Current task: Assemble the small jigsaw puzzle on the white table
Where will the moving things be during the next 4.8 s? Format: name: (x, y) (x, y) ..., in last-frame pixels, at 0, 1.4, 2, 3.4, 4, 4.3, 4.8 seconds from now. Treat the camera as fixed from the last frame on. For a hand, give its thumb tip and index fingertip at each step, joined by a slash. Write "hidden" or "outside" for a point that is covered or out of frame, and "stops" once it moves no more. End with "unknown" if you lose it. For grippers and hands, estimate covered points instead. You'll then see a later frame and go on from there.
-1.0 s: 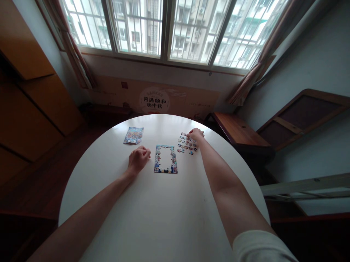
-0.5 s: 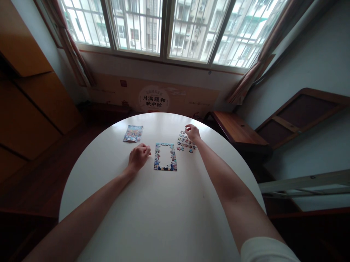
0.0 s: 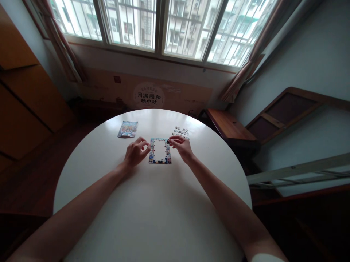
dark jigsaw piece: (168, 141) (158, 149) (160, 151) (158, 150) stops
left hand: (150, 145)/(149, 148) (154, 151)/(154, 151) (155, 152)/(155, 153) (155, 153)/(157, 151) (157, 156)/(157, 156) (156, 154)/(156, 154) (155, 151)/(154, 153)
right hand: (169, 140)/(169, 139) (162, 150)/(162, 147) (162, 152)/(164, 153) (161, 153)/(159, 149) (160, 153)/(162, 152) (161, 151)/(161, 152) (160, 154)/(159, 154)

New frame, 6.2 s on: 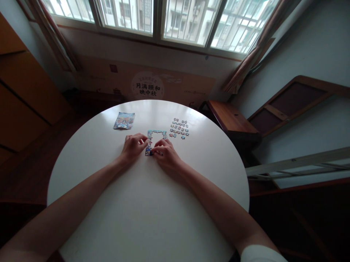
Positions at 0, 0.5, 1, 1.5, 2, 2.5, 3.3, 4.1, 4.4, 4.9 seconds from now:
light blue jigsaw piece: (183, 137) (183, 137) (183, 137) (183, 137) (183, 137) (183, 137) (182, 137) (176, 142) stops
left hand: (148, 141)/(147, 143) (150, 144)/(150, 145) (149, 151)/(153, 154) (149, 150)/(152, 153) (145, 142)/(147, 142) stops
right hand: (154, 152)/(150, 153) (164, 144)/(161, 144) (170, 141)/(167, 140) (164, 147)/(160, 150) (171, 141)/(166, 145) (170, 143)/(166, 148) (183, 138)/(184, 137) (179, 138)/(179, 135) (175, 141)/(179, 142) (174, 142)/(176, 140)

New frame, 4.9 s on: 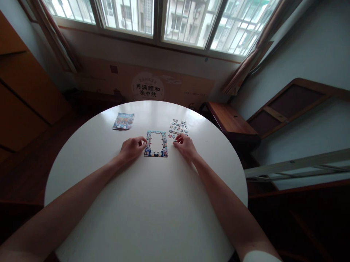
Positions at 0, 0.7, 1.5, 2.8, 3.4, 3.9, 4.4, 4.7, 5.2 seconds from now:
light blue jigsaw piece: (174, 143) (156, 150) (156, 152) (156, 156) stops
left hand: (146, 144)/(146, 144) (146, 143)/(146, 144) (149, 145)/(150, 145) (150, 145)/(152, 139) (150, 145)/(152, 140) (149, 145)/(152, 141) (149, 145)/(152, 141) (148, 144)/(152, 138) (146, 142)/(149, 136)
right hand: (173, 143)/(175, 141) (157, 151)/(155, 151) (158, 152)/(155, 150) (173, 143)/(168, 140) (170, 146)/(165, 143) (171, 146)/(165, 144) (171, 147)/(165, 145) (172, 146)/(165, 142) (173, 144)/(169, 143)

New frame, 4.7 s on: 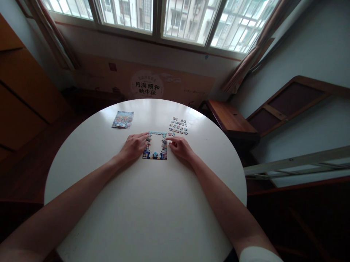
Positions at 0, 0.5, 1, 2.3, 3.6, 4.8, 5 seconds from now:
right hand: (171, 144)/(165, 140) (172, 142)/(169, 141) (173, 142)/(170, 142) (172, 142)/(170, 141) (178, 138)/(177, 134) (186, 136)/(186, 133) (186, 135)/(186, 135)

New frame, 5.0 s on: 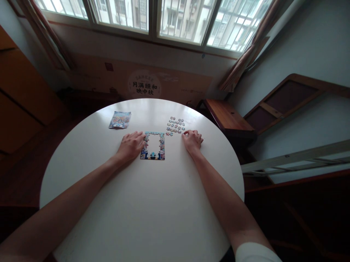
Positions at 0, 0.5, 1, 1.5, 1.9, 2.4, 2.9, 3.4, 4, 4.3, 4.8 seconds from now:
multicolored jigsaw piece: (183, 133) (183, 134) (179, 130) (163, 136) (164, 139) (160, 142) (157, 149) (157, 151) (157, 152) stops
right hand: (184, 135)/(184, 134) (183, 135)/(185, 136) (178, 133)/(179, 130) (163, 140)/(164, 137) (163, 140)/(164, 137) (161, 142)/(161, 141) (157, 149)/(156, 149) (158, 150)/(157, 150) (157, 150)/(157, 151) (160, 146)/(158, 146) (161, 145)/(161, 144)

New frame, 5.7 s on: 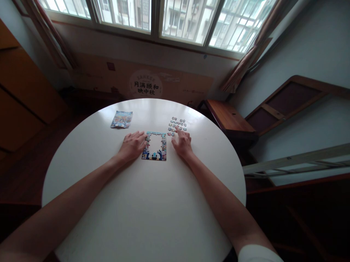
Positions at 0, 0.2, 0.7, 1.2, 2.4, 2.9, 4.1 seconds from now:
right hand: (173, 138)/(174, 127) (170, 140)/(170, 133) (170, 139)/(168, 134) (169, 140)/(168, 135) (171, 132)/(171, 130) (169, 130)/(172, 129) (169, 130)/(170, 128)

